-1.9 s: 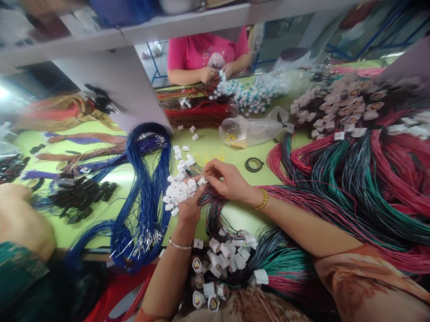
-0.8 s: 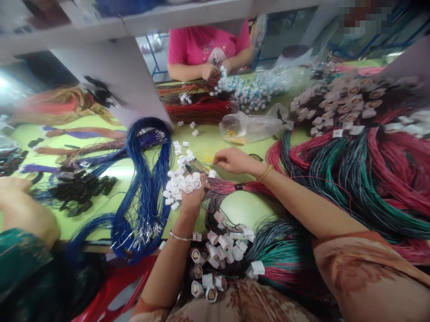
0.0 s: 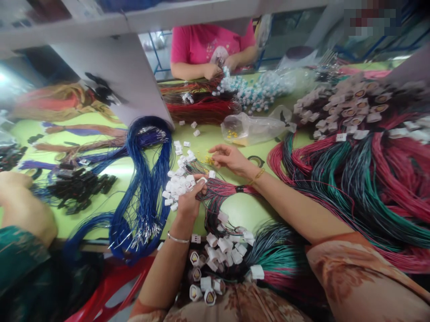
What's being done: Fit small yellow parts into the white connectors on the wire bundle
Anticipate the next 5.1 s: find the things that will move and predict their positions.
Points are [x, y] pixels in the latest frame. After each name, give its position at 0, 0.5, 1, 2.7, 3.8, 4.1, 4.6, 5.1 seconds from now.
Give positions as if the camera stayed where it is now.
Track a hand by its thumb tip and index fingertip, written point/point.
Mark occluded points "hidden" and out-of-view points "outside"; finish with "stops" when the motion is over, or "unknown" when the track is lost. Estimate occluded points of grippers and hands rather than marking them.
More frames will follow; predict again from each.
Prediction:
right hand: [211, 159]/[211, 155] [213, 172]/[210, 167] [208, 172]/[209, 169] [216, 163]/[209, 164] [210, 171]/[208, 168] [212, 174]/[208, 176] [211, 176]/[210, 180] [200, 181]/[197, 176]

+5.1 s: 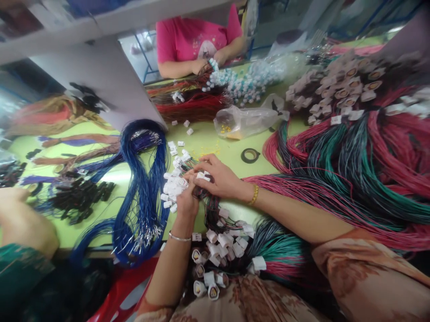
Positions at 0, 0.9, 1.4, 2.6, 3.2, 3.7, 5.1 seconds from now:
left hand: [197, 175]/[196, 174] [201, 177]/[202, 182] [199, 175]/[203, 181] [194, 176]/[196, 176] [195, 175]/[197, 178] [194, 175]/[197, 181] [195, 174]/[196, 177]
right hand: [196, 180]/[193, 175] [216, 155]/[216, 156] [225, 151]/[221, 152] [201, 173]/[198, 179] [199, 177]/[200, 171] [199, 175]/[203, 169] [203, 166]/[202, 161]

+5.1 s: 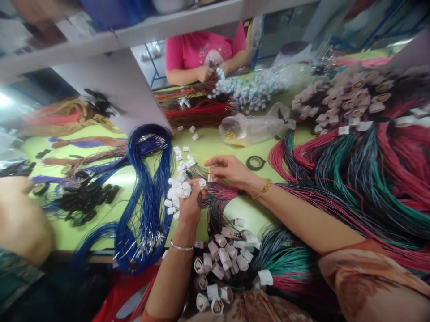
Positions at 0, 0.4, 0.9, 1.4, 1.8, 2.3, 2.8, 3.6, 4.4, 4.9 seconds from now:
right hand: [208, 172]/[207, 167] [213, 167]/[215, 161] [206, 181]/[205, 176] [204, 184]/[197, 180] [201, 183]/[198, 181] [219, 191]/[219, 196] [228, 154]/[226, 155] [207, 178]/[203, 180] [204, 195]/[190, 185] [211, 180]/[203, 178]

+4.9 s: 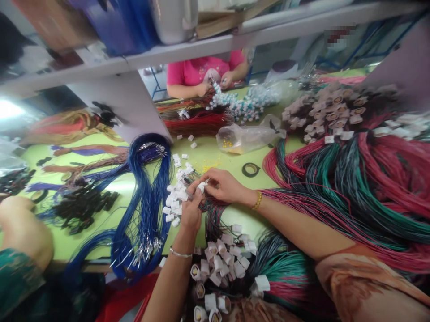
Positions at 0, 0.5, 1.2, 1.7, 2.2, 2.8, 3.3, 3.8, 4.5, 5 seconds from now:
left hand: [197, 186]/[201, 181] [210, 190]/[205, 191] [210, 192]/[208, 187] [204, 191]/[200, 187] [206, 193]/[200, 187] [199, 187]/[199, 196] [201, 186]/[202, 194] [201, 187]/[200, 189] [199, 190]/[199, 187] [201, 191]/[198, 185]
right hand: [208, 185]/[200, 184] [213, 210]/[214, 211] [220, 160]/[219, 161] [207, 183]/[205, 185] [208, 186]/[207, 187] [224, 163]/[219, 163] [219, 164]/[220, 164] [213, 165]/[215, 164] [202, 180]/[202, 179] [204, 185]/[203, 186]

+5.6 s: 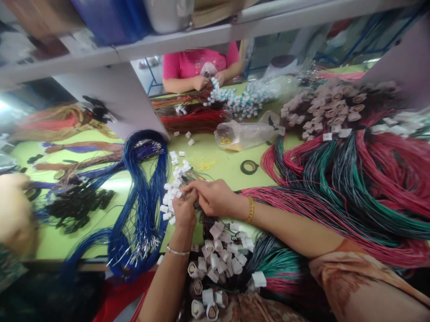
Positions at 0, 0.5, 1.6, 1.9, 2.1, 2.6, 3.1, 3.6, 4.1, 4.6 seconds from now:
left hand: [200, 188]/[194, 187] [185, 184]/[196, 192] [199, 188]/[199, 183] [200, 189]/[199, 182] [201, 189]/[199, 183] [198, 185]/[194, 182] [206, 194]/[204, 194] [259, 246]/[249, 212] [220, 230]/[225, 232] [184, 212]/[180, 209]
right hand: [199, 194]/[189, 191] [219, 162]/[216, 163] [203, 180]/[200, 184] [203, 183]/[202, 185] [203, 184]/[204, 184] [207, 176]/[202, 174] [211, 193]/[202, 192] [192, 219]/[191, 206] [194, 197]/[196, 196] [196, 194]/[196, 195]

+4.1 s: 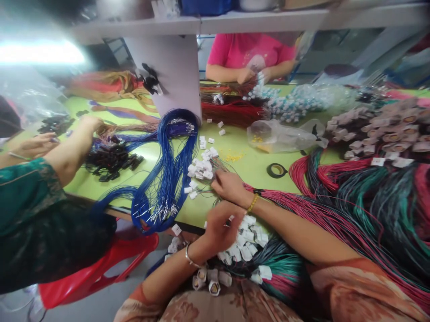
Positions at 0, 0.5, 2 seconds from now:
left hand: [242, 214]/[245, 217] [205, 191]/[201, 187] unknown
right hand: [215, 181]/[216, 181] [218, 179]/[217, 181] [238, 153]/[238, 151]

